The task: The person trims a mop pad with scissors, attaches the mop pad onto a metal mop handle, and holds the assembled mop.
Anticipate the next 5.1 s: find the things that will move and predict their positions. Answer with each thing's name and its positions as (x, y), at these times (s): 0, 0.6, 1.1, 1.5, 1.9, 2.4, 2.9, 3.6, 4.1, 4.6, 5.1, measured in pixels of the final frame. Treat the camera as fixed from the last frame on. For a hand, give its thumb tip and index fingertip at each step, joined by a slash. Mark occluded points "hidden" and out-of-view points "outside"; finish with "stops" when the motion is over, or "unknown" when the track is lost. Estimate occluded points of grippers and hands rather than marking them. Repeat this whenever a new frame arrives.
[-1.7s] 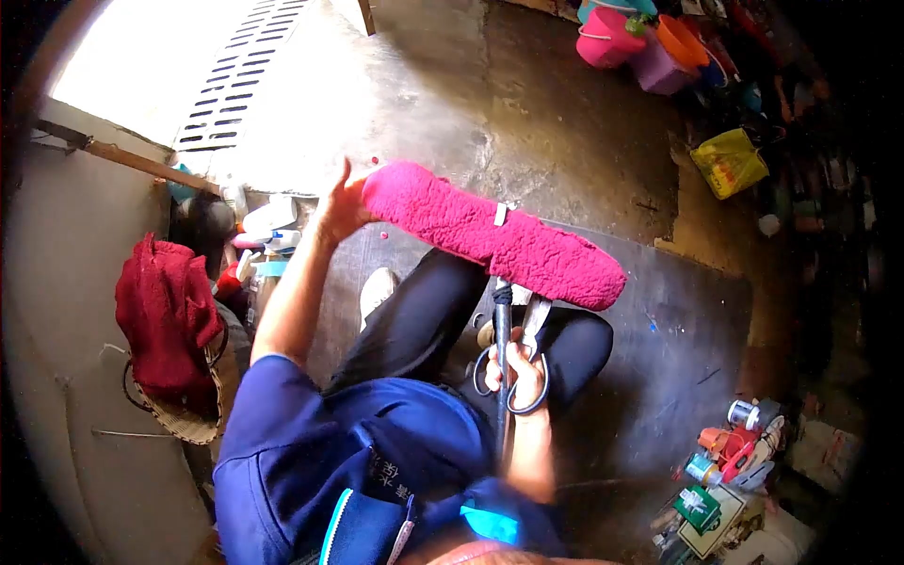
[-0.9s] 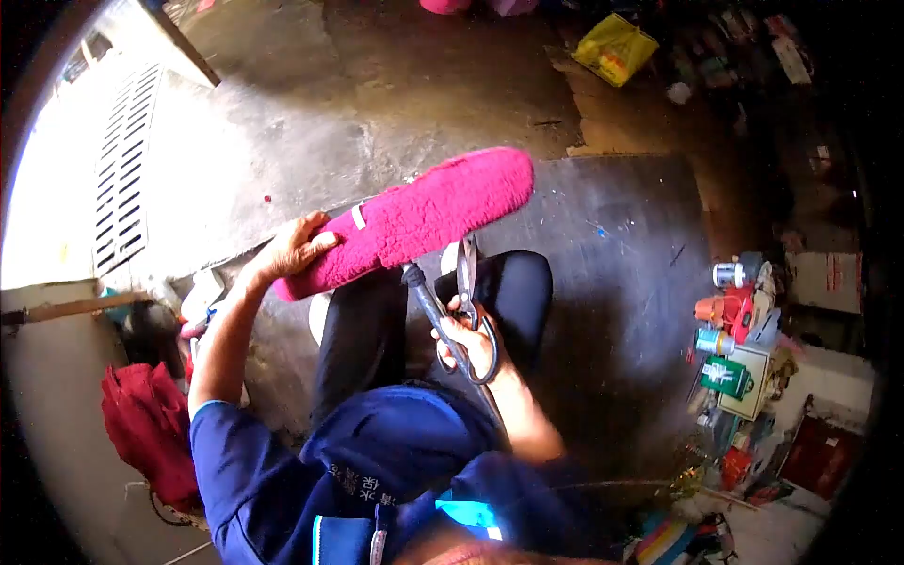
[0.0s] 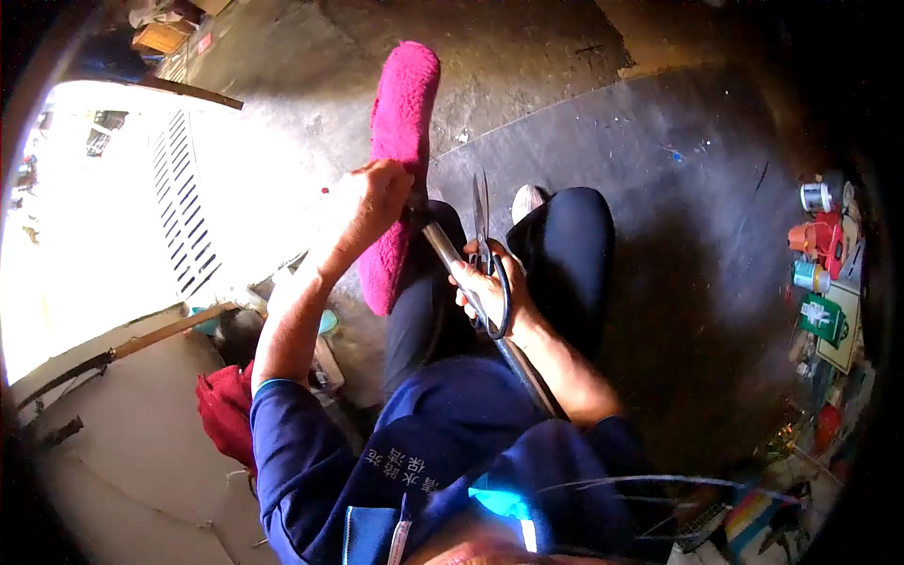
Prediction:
flat mop with pink pad and metal handle: (397, 155) (392, 183) (399, 189) (398, 189) (406, 181) (383, 213) (382, 209) (378, 219) (377, 233) (362, 235) (365, 226)
large black-handled scissors: (483, 254) (481, 258) (480, 258) (479, 252) (481, 250) (476, 254) (475, 254) (481, 255) (413, 259) (342, 286) (341, 270)
left hand: (406, 180)/(398, 182) (406, 192)/(428, 181) (404, 191)/(410, 191) (402, 192)/(415, 188) (396, 195)/(406, 176) (357, 182)/(373, 194) (367, 176)/(369, 181) (342, 214)/(350, 223) (333, 220)/(338, 225) (321, 224)/(325, 230) (322, 227)/(326, 229)
right hand: (457, 265)/(466, 252) (452, 265)/(465, 251) (454, 264)/(465, 252) (453, 259)/(458, 252) (458, 253)/(461, 248) (462, 254)/(458, 257) (461, 261)/(458, 256) (464, 264)/(462, 256) (437, 226)/(401, 258) (346, 252)/(330, 292) (339, 243)/(334, 274)

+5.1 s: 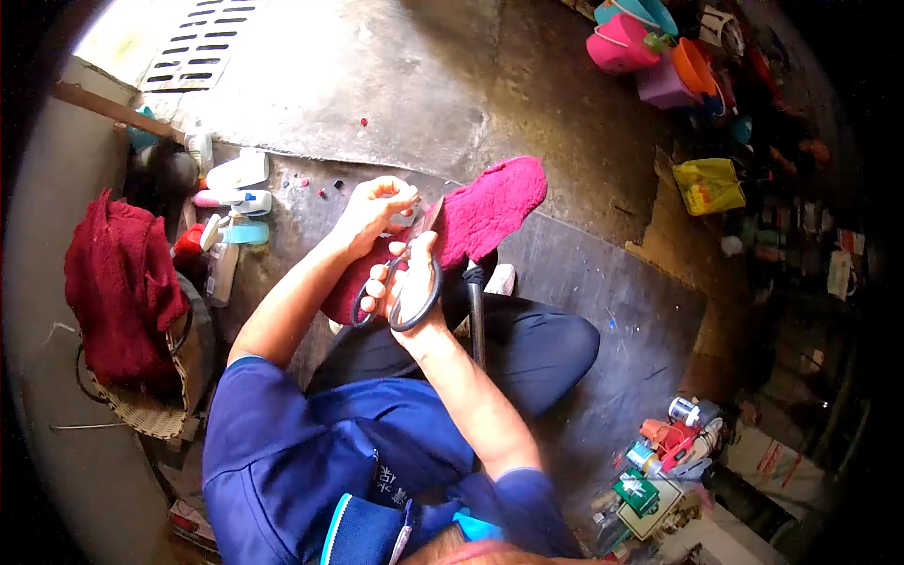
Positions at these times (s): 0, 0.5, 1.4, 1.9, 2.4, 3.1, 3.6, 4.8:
flat mop with pink pad and metal handle: (452, 233) (452, 234) (453, 233) (451, 234) (453, 238) (485, 229) (479, 231) (486, 245)
large black-handled scissors: (411, 254) (411, 255) (419, 259) (421, 261) (539, 260) (536, 260) (545, 273) (536, 285)
left hand: (414, 195)/(412, 198) (413, 200)/(410, 203) (412, 205)/(410, 207) (399, 199)/(401, 200) (443, 260)/(440, 203) (442, 249)/(499, 199) (495, 281)/(494, 269) (499, 275)/(499, 283)
right hand: (438, 235)/(394, 247) (426, 233)/(391, 247) (436, 244)/(402, 260) (442, 246)/(401, 259) (512, 250)/(531, 249) (507, 251)/(521, 235) (522, 262)/(533, 254) (517, 270)/(529, 266)

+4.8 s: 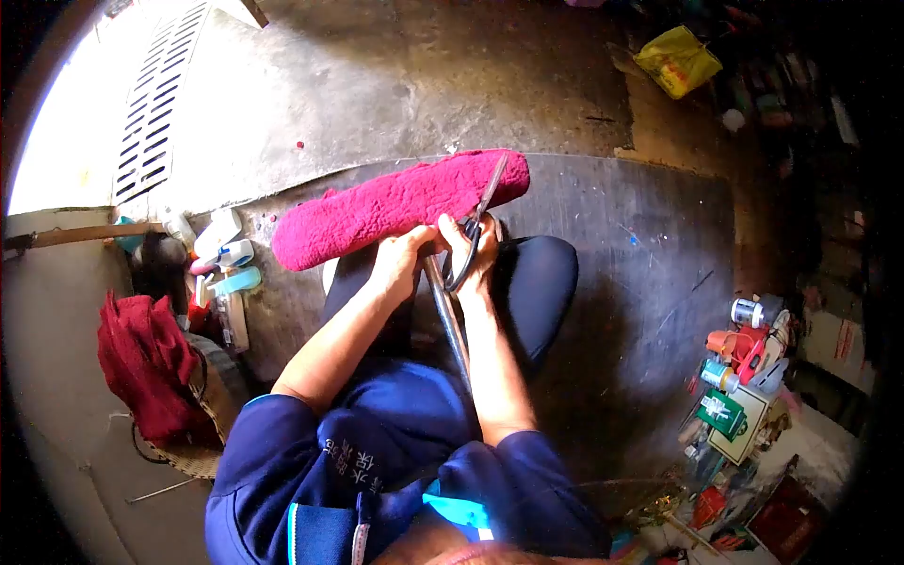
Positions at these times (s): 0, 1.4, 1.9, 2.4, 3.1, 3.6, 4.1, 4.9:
flat mop with pink pad and metal handle: (403, 205) (407, 212) (406, 211) (400, 214) (419, 209) stops
large black-handled scissors: (475, 223) (501, 231) (507, 246) (483, 233) (489, 236) (486, 239) (490, 238) (543, 239)
left hand: (432, 229)/(437, 237) (420, 234)/(427, 242) (423, 234)/(433, 242) (427, 237)/(435, 254) (429, 236)/(432, 230) (424, 241)/(428, 243) (431, 241)/(432, 244) (423, 246)/(426, 250)
right hand: (443, 216)/(461, 207) (497, 201)/(483, 196) (481, 233)/(503, 231) (448, 232)/(477, 222) (453, 230)/(481, 212) (450, 234)/(483, 215) (459, 233)/(485, 221) (514, 213)/(535, 221)

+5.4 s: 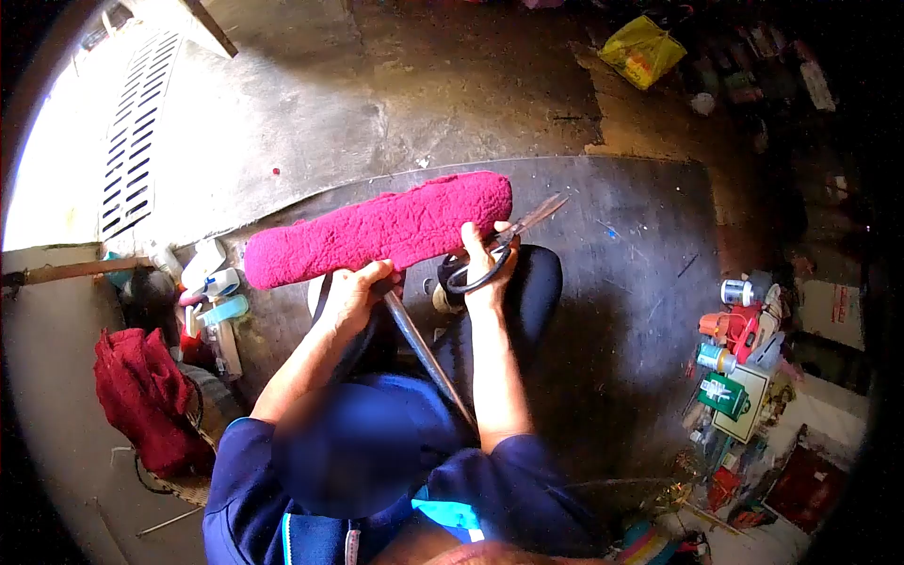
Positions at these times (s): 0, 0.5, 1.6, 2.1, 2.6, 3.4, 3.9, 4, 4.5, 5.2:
flat mop with pink pad and metal handle: (381, 229) (324, 204) (416, 142) (372, 196) (374, 209) (378, 214) (409, 196) (400, 188) (387, 191) (390, 198)
large black-handled scissors: (500, 240) (433, 353) (550, 366) (499, 384) (487, 386) (488, 387) (489, 354) (490, 343) (478, 337) (474, 343)
left hand: (386, 264)/(391, 270) (352, 225)/(358, 231) (383, 138)/(460, 103) (426, 60)/(452, 71) (414, 73)/(429, 93) (371, 241)/(397, 213) (298, 223)/(309, 225) (367, 295)/(370, 302) (387, 208)/(416, 208) (401, 213)/(411, 217)
right hand: (468, 226)/(495, 226) (405, 360)/(421, 325) (538, 401)/(511, 346) (496, 415)/(463, 377) (486, 419)/(452, 381) (483, 416)/(470, 398) (492, 357)/(477, 384) (496, 347)/(480, 373) (481, 342)/(467, 365) (483, 344)/(464, 368)

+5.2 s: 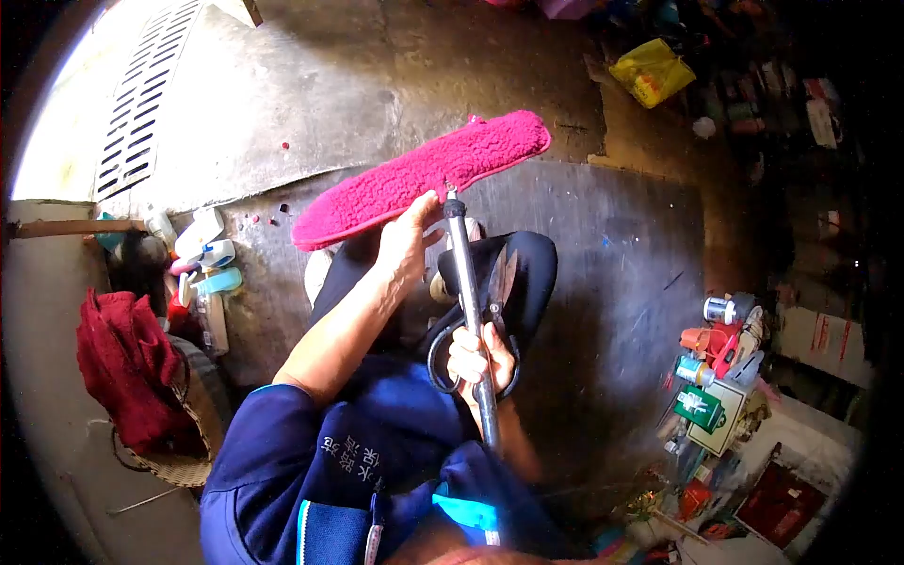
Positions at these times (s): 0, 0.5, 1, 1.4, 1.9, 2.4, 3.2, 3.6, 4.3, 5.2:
flat mop with pink pad and metal handle: (424, 175) (406, 173) (402, 181) (399, 188) (386, 199) (388, 200) (360, 136) (362, 117) (409, 100) (836, 272)
large black-handled scissors: (492, 322) (491, 336) (489, 339) (483, 346) (472, 354) (472, 349) (489, 246) (466, 216) (497, 254) (617, 472)
left hand: (429, 192)/(438, 197) (429, 202)/(437, 198) (368, 209)/(381, 213) (386, 209)/(395, 211) (390, 208)/(400, 213) (406, 254)/(422, 267) (370, 188)/(382, 192) (364, 158)/(369, 175) (425, 167)/(424, 194) (813, 343)/(811, 356)
right hand: (499, 323)/(480, 346) (470, 343)/(460, 329) (465, 347)/(461, 335) (461, 355)/(455, 336) (447, 367)/(444, 343) (448, 362)/(444, 338) (468, 243)/(472, 235) (455, 201)/(447, 206) (482, 247)/(504, 240) (635, 446)/(633, 447)

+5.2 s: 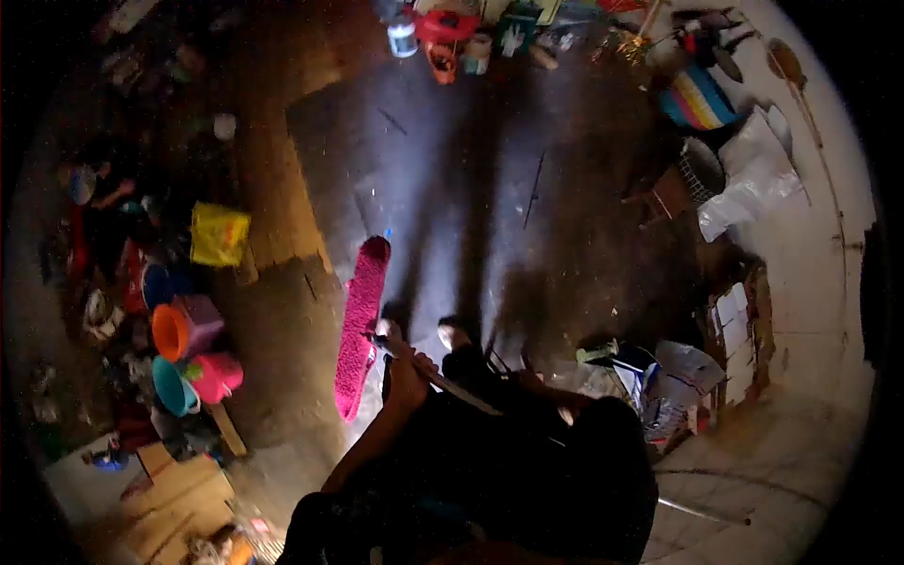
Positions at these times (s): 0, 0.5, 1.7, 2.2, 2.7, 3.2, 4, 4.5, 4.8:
flat mop with pink pad and metal handle: (360, 328) (344, 235) (428, 65) (449, 30) (456, 7) (444, 5) (486, 18) (487, 8) (489, 10)
large black-handled scissors: (497, 363) (458, 350) (506, 188) (530, 115) (544, 50) (524, 12) outside stops
left hand: (403, 340)/(409, 354) (374, 271)/(378, 285) (452, 80)/(455, 92) (467, 40)/(471, 45) (481, 14)/(484, 19) (469, 9)/(476, 11) (507, 19)/(514, 16) (504, 7)/(511, 7) (504, 8)/(510, 7)
right hand: (482, 364)/(489, 349) (418, 309)/(430, 300) (474, 174)/(483, 175) (525, 127)/(535, 132) (545, 64)/(551, 65) (531, 22)/(530, 20) (504, 2)/outside (495, 0)/outside (498, 6)/(495, 8)

